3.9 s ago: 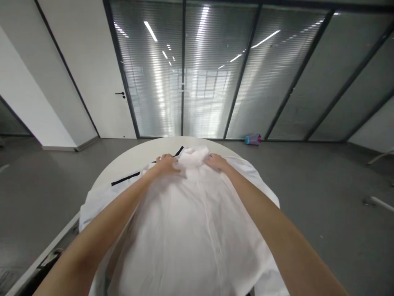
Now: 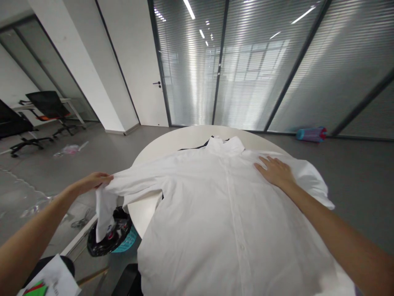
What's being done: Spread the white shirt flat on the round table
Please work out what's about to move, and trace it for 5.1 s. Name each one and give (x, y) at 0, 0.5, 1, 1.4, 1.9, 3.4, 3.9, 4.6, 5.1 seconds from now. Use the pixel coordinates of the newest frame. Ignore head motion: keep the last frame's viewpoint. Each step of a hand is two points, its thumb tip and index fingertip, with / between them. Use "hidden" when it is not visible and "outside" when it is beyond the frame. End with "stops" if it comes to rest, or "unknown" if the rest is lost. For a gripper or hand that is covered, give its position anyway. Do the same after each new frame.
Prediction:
white button-up shirt: (233, 212) (231, 211) (230, 212) (232, 217) (219, 202) (205, 187) (205, 187) (205, 184) (203, 190)
left hand: (117, 171)/(111, 176) (127, 194)/(132, 192) unknown
right hand: (255, 163)/(259, 157) (255, 164)/(260, 157) (256, 165)/(260, 159) (251, 198)/(255, 182) (233, 175)/(237, 164) (240, 158)/(240, 153) (272, 159)/(274, 154) (275, 148)/(275, 152) (292, 157)/(295, 160)

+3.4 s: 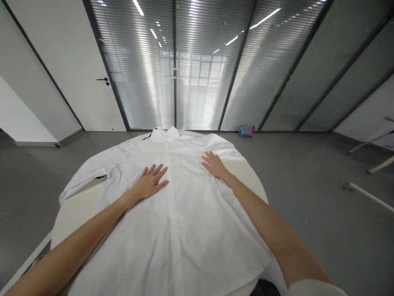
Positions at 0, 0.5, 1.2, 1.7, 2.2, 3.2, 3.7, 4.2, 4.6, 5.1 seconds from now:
right hand: (202, 163)/(202, 157) (227, 159)/(228, 154) (228, 149)/(228, 152) (240, 155)/(242, 157) (241, 155)/(239, 157) (250, 154)/(247, 151) (211, 145)/(211, 140) (222, 149)/(226, 146) (214, 143)/(217, 143) (212, 136)/(213, 135)

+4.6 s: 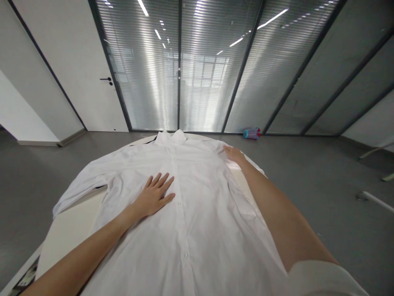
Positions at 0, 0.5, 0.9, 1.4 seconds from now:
left hand: (173, 194)/(174, 178) (175, 195)/(174, 178) (129, 169)/(124, 160) (144, 153)/(142, 150)
right hand: (224, 148)/(227, 148) (222, 141)/(223, 139) (194, 164)/(194, 156) unknown

